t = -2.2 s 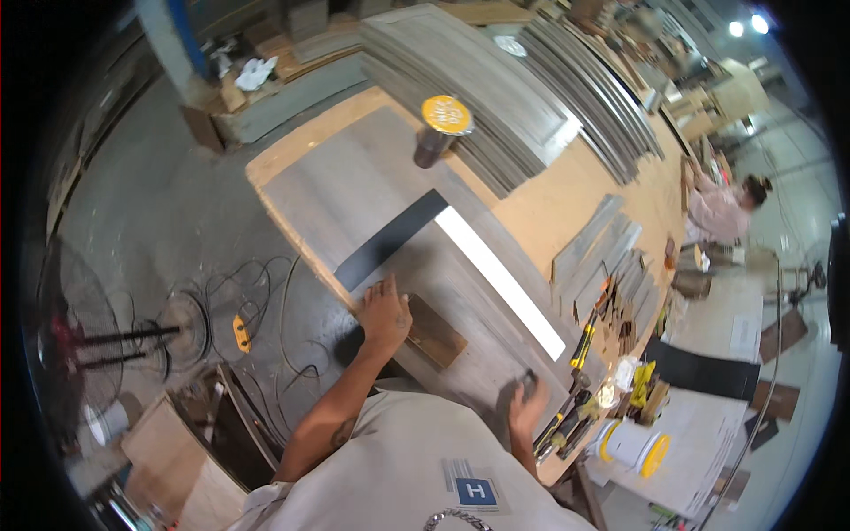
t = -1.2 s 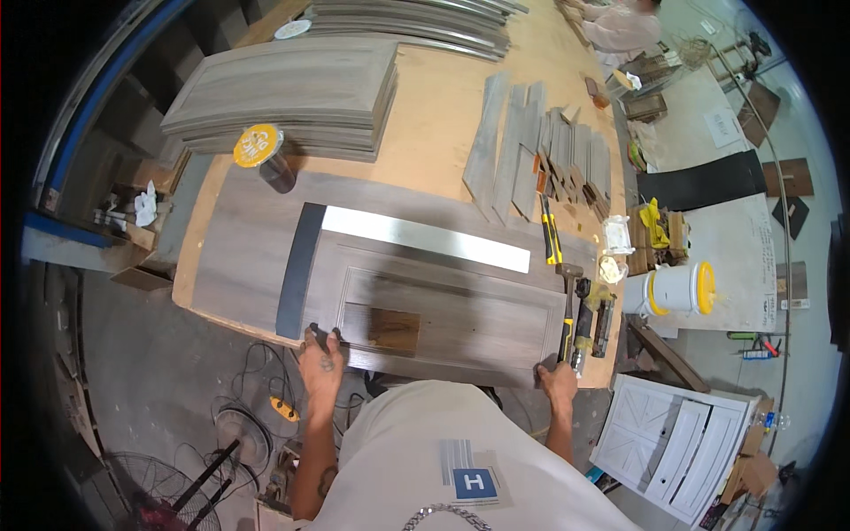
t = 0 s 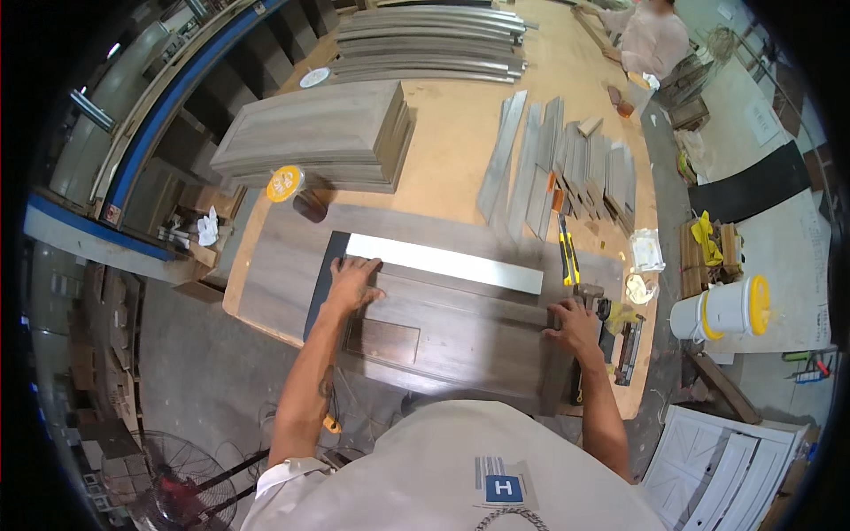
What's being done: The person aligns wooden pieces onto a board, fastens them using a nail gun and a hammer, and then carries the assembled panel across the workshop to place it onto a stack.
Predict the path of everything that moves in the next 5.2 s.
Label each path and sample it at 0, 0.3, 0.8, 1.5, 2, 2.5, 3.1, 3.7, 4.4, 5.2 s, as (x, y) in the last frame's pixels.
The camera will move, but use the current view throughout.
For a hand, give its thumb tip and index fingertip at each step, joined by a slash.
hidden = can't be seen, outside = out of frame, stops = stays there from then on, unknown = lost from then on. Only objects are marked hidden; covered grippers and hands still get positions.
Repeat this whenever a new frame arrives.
grey framed cabinet door panel: (449, 339) (450, 335) (471, 337) (448, 340) (448, 340) (448, 340) (448, 340) (448, 340) (456, 340) (336, 234)
brown wooden block: (389, 341) (389, 341) (380, 340) (580, 242) stops
hammer with black and yellow handle: (596, 325) (596, 325) (596, 325) (596, 325) (595, 322) (542, 292) (544, 301) (588, 325) (584, 334) (584, 334)
left hand: (380, 294)/(375, 263) (396, 298)/(400, 279) (471, 307)/(482, 289) (514, 326)/(516, 300) (500, 318)/(500, 296) (494, 320)/(500, 294) (489, 316)/(499, 291) (537, 330)/(547, 305) (356, 317)/(326, 318) (255, 173)/(235, 173)
right hand: (552, 330)/(557, 305) (543, 327)/(542, 309) (412, 365)/(408, 338) (585, 277)/(606, 261) (582, 341)/(593, 319) (547, 309)/(555, 310) (549, 315)/(554, 316) (586, 337)/(596, 322) (538, 385)/(565, 371) (534, 317)/(525, 315)

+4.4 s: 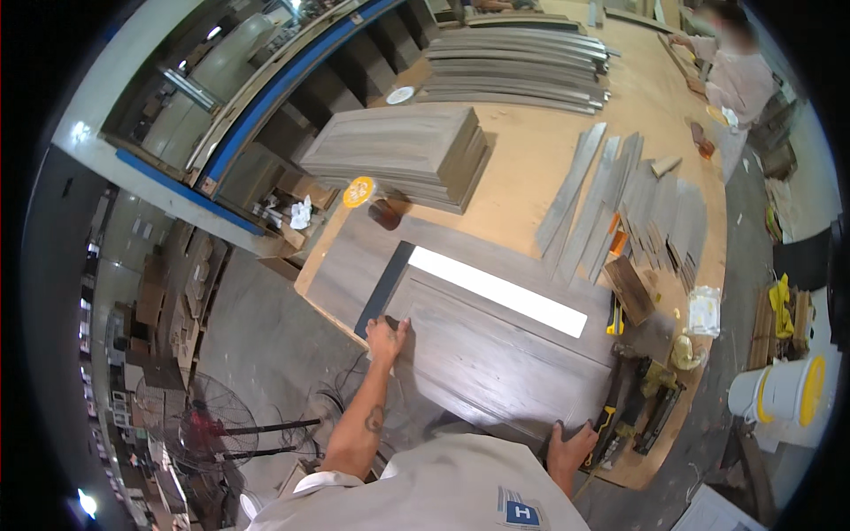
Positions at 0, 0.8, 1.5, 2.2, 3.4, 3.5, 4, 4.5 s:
grey framed cabinet door panel: (491, 365) (388, 246) (365, 143) (359, 138) (383, 138) (382, 138) (353, 141) (353, 141)
left hand: (408, 322)/(383, 317) (326, 184)/(311, 180) (315, 151)/(309, 150) (310, 164)/(308, 162) (322, 178)/(315, 168) (321, 180)/(314, 170) (318, 174)/(316, 172) (301, 299)/(304, 298)
right hand: (558, 429)/(590, 423) (560, 359)/(555, 355) (468, 171)/(502, 163) (444, 186)/(476, 164) (440, 188)/(467, 171) (441, 187)/(466, 170) (442, 188)/(469, 172) (461, 321)/(474, 301)

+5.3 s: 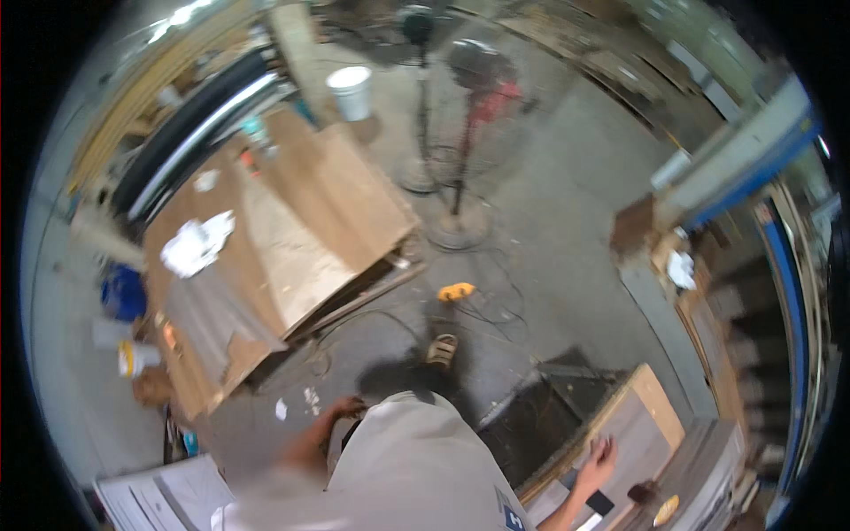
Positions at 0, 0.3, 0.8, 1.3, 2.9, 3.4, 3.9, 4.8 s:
left hand: (362, 405)/(360, 405) (358, 309)/(357, 314) (465, 312)/(450, 314) (533, 211)/(529, 224) unknown
right hand: (598, 444)/(606, 438) (566, 382)/(571, 378) (547, 366)/(545, 371) (649, 273)/(647, 272) unknown

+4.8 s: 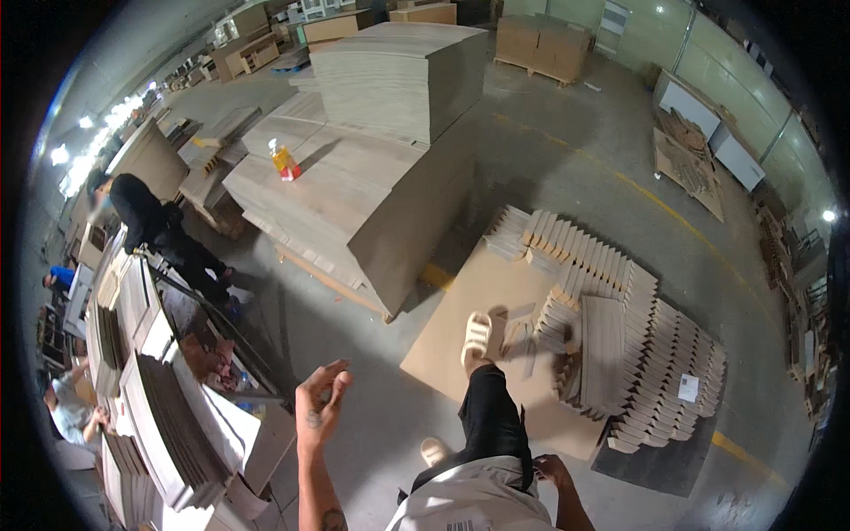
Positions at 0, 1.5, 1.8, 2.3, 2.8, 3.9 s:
bundle of long grey boards: (379, 50) (379, 50) (388, 59) (394, 55) (388, 55) (415, 69)
left hand: (347, 373)/(345, 364) (419, 167)/(389, 164) (432, 119)/(415, 117) (429, 117)/(414, 119) (405, 129)/(405, 134) (440, 126)/(473, 130)
right hand: (531, 459)/(531, 461) (473, 103)/(468, 107) (482, 121)/(478, 127) (482, 124)/(480, 137) (471, 80)/(467, 94) (498, 109)/(483, 121)

